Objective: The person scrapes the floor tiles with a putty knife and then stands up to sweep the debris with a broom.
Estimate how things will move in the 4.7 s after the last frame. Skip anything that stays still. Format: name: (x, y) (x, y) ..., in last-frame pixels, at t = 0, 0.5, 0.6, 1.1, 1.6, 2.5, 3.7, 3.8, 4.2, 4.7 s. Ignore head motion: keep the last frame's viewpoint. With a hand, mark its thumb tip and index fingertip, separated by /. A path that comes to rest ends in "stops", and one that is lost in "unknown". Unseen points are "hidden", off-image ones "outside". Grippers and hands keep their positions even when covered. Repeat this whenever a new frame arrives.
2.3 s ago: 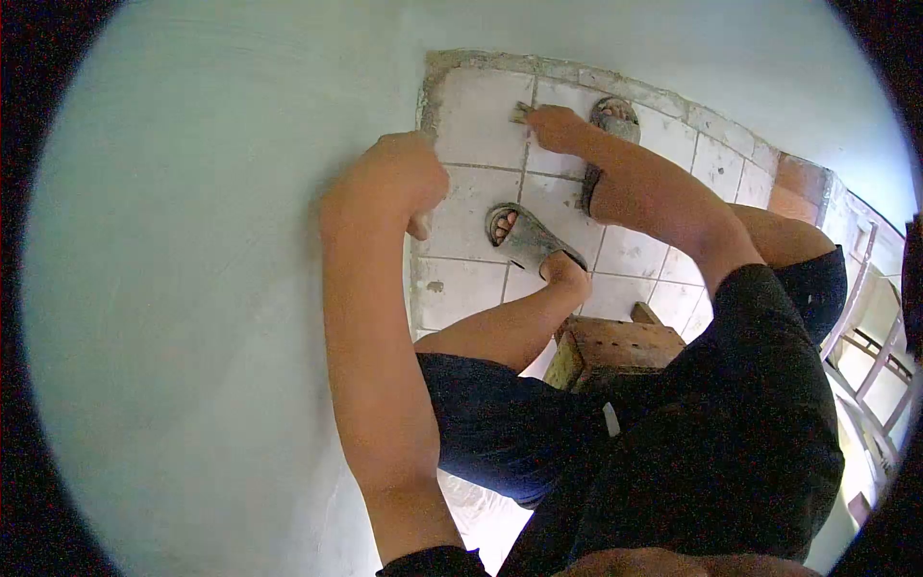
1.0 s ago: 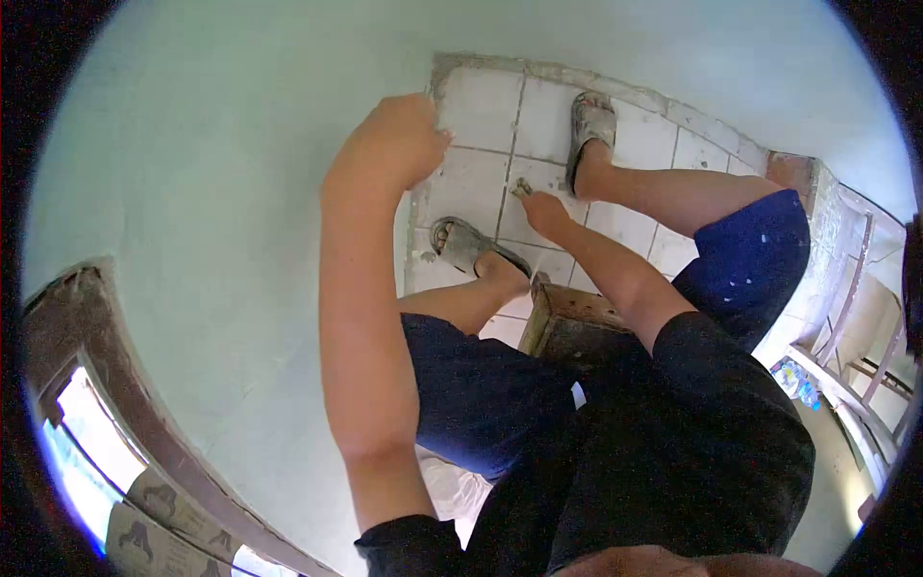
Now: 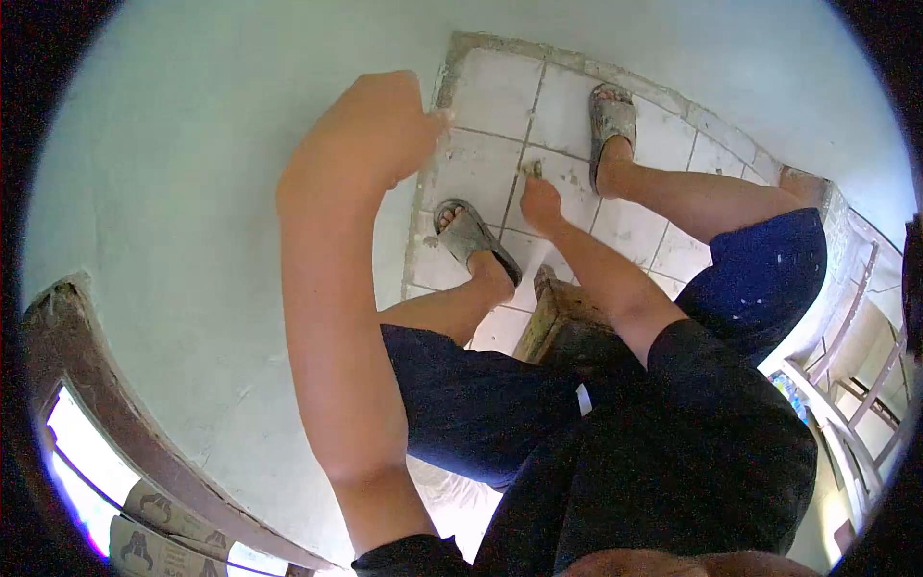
putty knife with wooden handle: (534, 173) (521, 167) (516, 188) (509, 198) (506, 189) (503, 213) (458, 187) (481, 208) (489, 218) (471, 198)
left hand: (439, 120)/(402, 100) (416, 137)/(385, 119) (413, 128)/(379, 108) (407, 136)/(370, 119) (403, 135)/(364, 118) (413, 128)/(374, 112) (417, 150)/(385, 133) (414, 147)/(382, 129) (409, 161)/(378, 148) (410, 151)/(379, 139)
right hand: (531, 190)/(530, 186) (517, 195)/(517, 190) (515, 197)/(516, 193) (504, 213)/(505, 203) (499, 206)/(499, 189) (500, 230)/(501, 225) (465, 215)/(466, 211) (482, 229)/(482, 224) (496, 239)/(496, 235) (480, 218)/(482, 213)

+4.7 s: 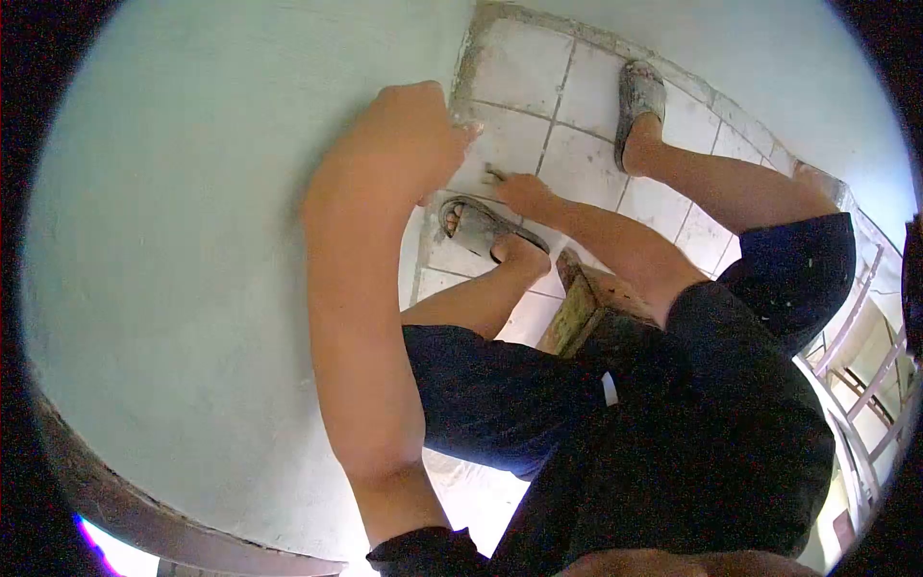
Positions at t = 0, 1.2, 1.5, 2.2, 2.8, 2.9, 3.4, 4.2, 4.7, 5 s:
putty knife with wooden handle: (496, 177) (511, 125) (497, 117) (552, 153) (571, 180) (549, 152) (532, 116) (573, 185) stops
left hand: (472, 132)/(427, 115) (460, 162)/(422, 142) (473, 151)/(431, 133) (466, 150)/(423, 142) (524, 217)/(462, 210) (530, 206)/(469, 201) (479, 193)/(428, 193) (767, 476)/(711, 411) unknown
right hand: (506, 199)/(508, 193) (521, 143)/(518, 138) (507, 131)/(503, 127) (555, 168)/(551, 162) (573, 197)/(571, 192) (556, 174)/(553, 168) (540, 140)/(538, 135) (573, 206)/(572, 201) stops

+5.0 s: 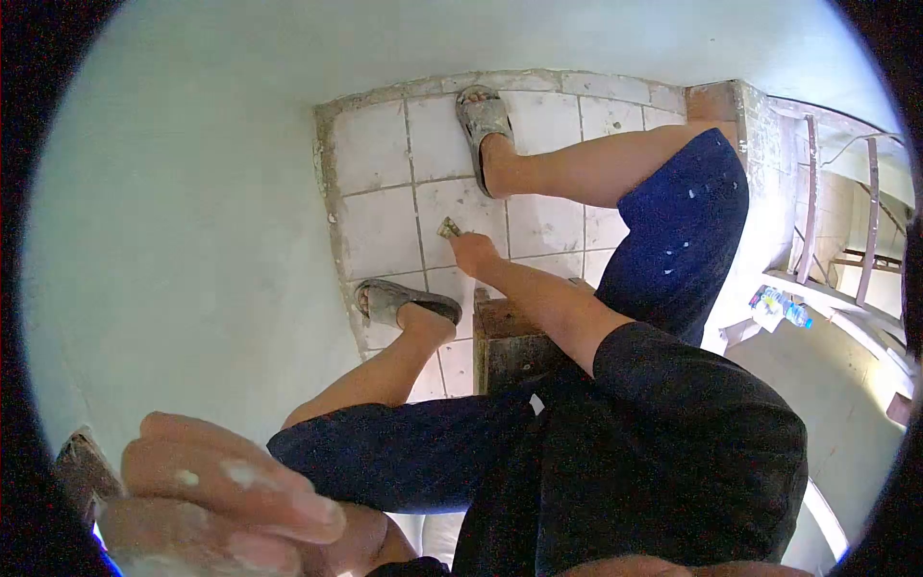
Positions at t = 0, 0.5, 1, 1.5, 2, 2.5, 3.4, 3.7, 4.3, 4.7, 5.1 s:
putty knife with wooden handle: (453, 232) (447, 232) (448, 257) (495, 269) (483, 277) (505, 221) (483, 222) (465, 201) (483, 242) (470, 243) (413, 187)
left hand: outside/(248, 557) outside/(219, 516) (274, 283)/(240, 267) (253, 286)/(225, 278) (257, 286)/(225, 277) (293, 275)/(259, 266) (304, 234)/(271, 231) (301, 239)/(269, 239) (284, 254)/(254, 256) (274, 272)/(245, 270) (280, 283)/(251, 280)
right hand: (461, 252)/(461, 247) (466, 249)/(464, 244) (466, 271)/(467, 269) (506, 277)/(513, 274) (498, 287)/(502, 283) (500, 238)/(504, 239) (481, 237)/(488, 236) (466, 219)/(468, 217) (486, 253)/(485, 250) (471, 250)/(463, 240) (423, 206)/(423, 198)

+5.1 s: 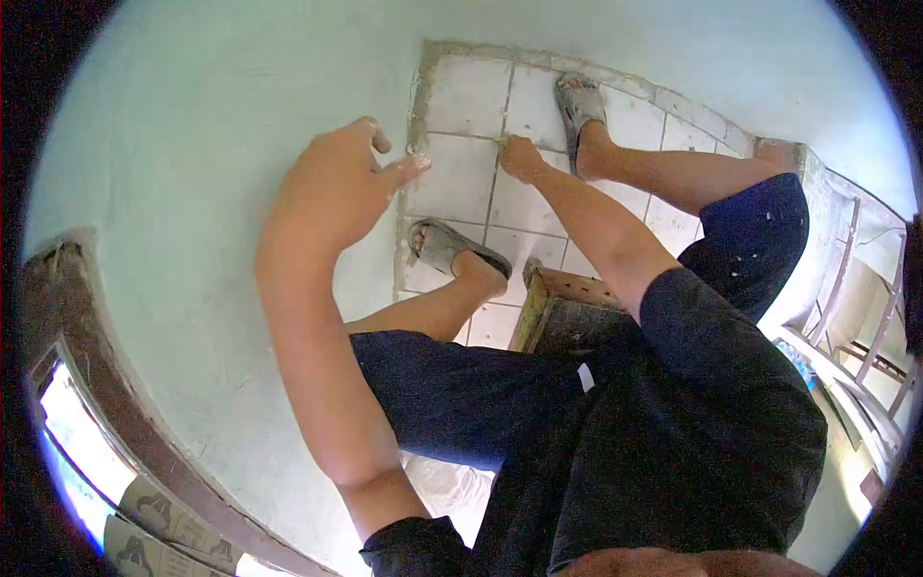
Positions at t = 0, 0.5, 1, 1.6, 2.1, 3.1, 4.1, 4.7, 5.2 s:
putty knife with wooden handle: (503, 143) (539, 171) (539, 129) (649, 99) (822, 147) (836, 295) (854, 250) (876, 213) hidden
left hand: (417, 161)/(371, 154) (420, 168)/(373, 160) (465, 145)/(423, 125) (642, 95)/(625, 102) (842, 142)/(816, 138) (854, 300)/(835, 290) (855, 264)/(843, 250) (880, 222)/(867, 226) unknown
right hand: (508, 162)/(508, 156) (543, 192)/(545, 186) (538, 133)/(536, 146) (666, 125)/(651, 157) (860, 196)/(837, 199) (695, 295)/(679, 298) (678, 304)/(682, 300) (751, 298)/(749, 301) (833, 485)/(836, 485)

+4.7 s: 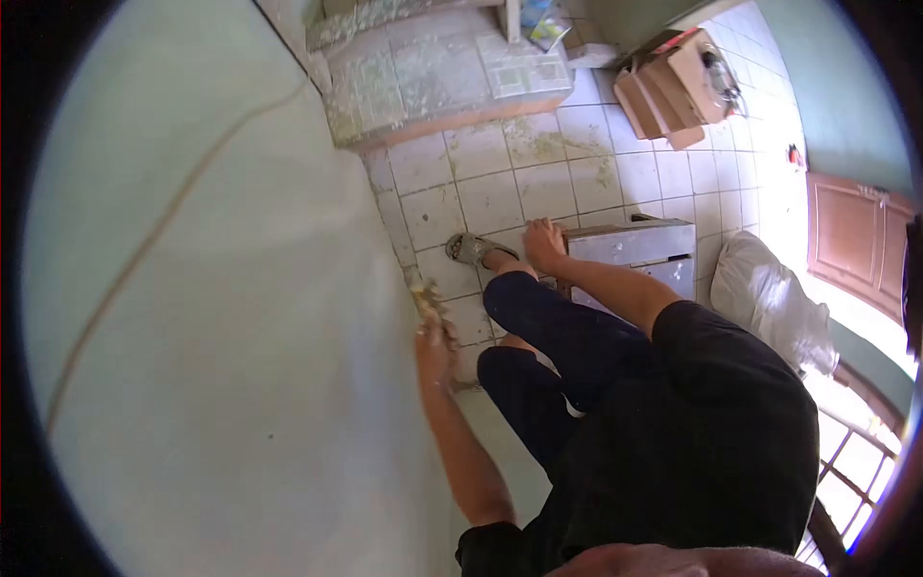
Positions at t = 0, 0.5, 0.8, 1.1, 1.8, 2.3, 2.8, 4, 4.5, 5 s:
putty knife with wooden handle: (430, 312) (622, 323) (687, 272) (699, 261) (785, 270) (825, 198) (835, 198) (874, 177) (875, 161) (867, 155)
left hand: (431, 309)/(450, 319) (639, 328)/(633, 339) (702, 308)/(685, 279) (712, 298)/(698, 277) (780, 308)/(772, 298) (825, 228)/(818, 215) (838, 205)/(830, 209) (875, 185)/(873, 184) (876, 168)/(875, 167) (869, 161)/(867, 159)
right hand: (527, 243)/(528, 231) (648, 286)/(638, 316) (708, 278)/(695, 297) (705, 273)/(697, 287) (729, 328)/(726, 325) (785, 245)/(780, 244) (830, 252)/(817, 252) (880, 198)/(874, 197) (878, 183)/(874, 181) (860, 171)/(857, 171)

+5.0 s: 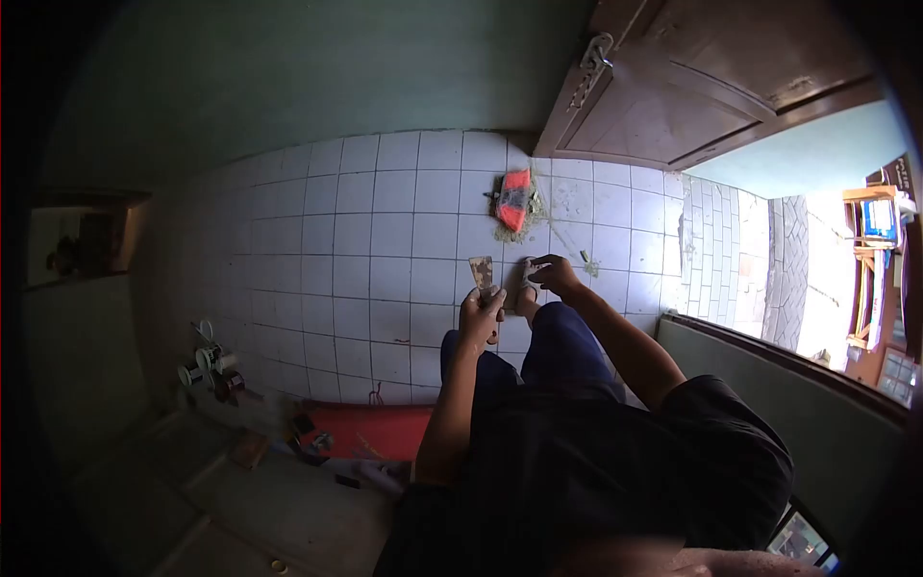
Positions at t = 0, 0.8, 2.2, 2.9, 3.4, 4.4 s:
putty knife with wooden handle: (486, 290) (476, 227) (475, 245) (470, 239) (479, 245) (482, 241)
red-bristled broom head: (513, 199) (514, 198) (502, 184) (457, 177) (461, 188) (547, 210)
left hand: (503, 291)/(499, 296) (481, 224)/(481, 232) (479, 238)/(478, 250) (477, 235)/(477, 243) (485, 240)/(486, 249) (488, 234)/(488, 246)
right hand: (531, 271)/(532, 265) (488, 199)/(486, 195) (490, 177)/(487, 172) (463, 179)/(462, 176) (461, 179)/(469, 178) (539, 206)/(547, 207)

